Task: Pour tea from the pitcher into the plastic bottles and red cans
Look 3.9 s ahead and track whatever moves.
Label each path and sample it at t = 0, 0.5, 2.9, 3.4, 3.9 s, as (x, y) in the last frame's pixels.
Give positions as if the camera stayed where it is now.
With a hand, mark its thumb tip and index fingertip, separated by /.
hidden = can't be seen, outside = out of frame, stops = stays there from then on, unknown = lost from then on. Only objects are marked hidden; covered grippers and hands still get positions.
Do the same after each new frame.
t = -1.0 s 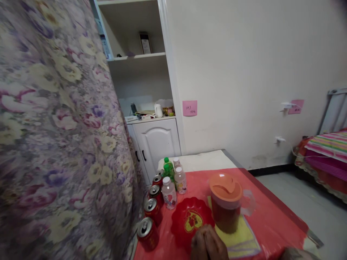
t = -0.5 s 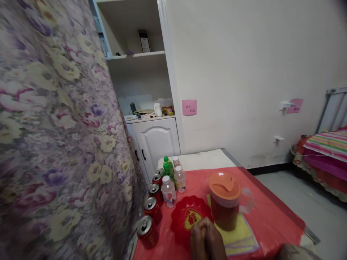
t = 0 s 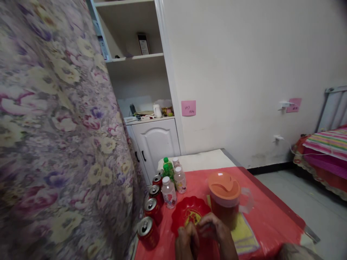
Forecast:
right hand: (213, 219)/(200, 230) (219, 212)/(211, 241) unknown

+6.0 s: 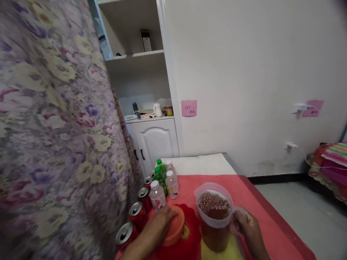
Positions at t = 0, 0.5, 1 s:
orange pitcher lid: (170, 225) (174, 239) (173, 241)
left hand: (170, 222)/(180, 217) (178, 245)/(185, 236) (174, 245)/(179, 238)

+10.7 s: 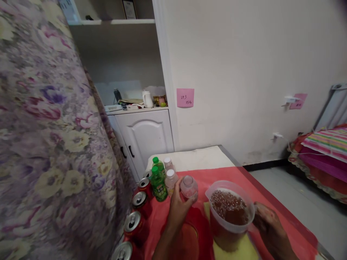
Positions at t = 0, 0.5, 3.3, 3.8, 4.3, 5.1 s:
translucent plastic pitcher: (230, 217) (241, 215) hidden hidden (246, 241) (226, 225)
clear plastic bottle with pink label: (189, 189) (194, 193) (192, 218) (193, 221) (193, 225) (192, 222)
left hand: (194, 196)/(184, 179) (199, 203)/(189, 182) (198, 228)/(184, 204) (197, 230)/(188, 205) (197, 240)/(189, 209) (195, 238)/(190, 205)
right hand: (257, 209)/(263, 226) (276, 213)/(281, 229) unknown

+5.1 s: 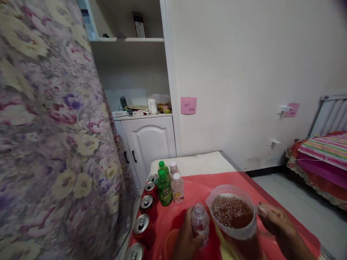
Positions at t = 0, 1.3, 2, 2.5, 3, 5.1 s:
right hand: (259, 206)/(271, 222) (250, 201)/(265, 216) (248, 201)/(265, 213) (247, 200)/(263, 212) (245, 198)/(263, 211) (247, 197)/(265, 209)

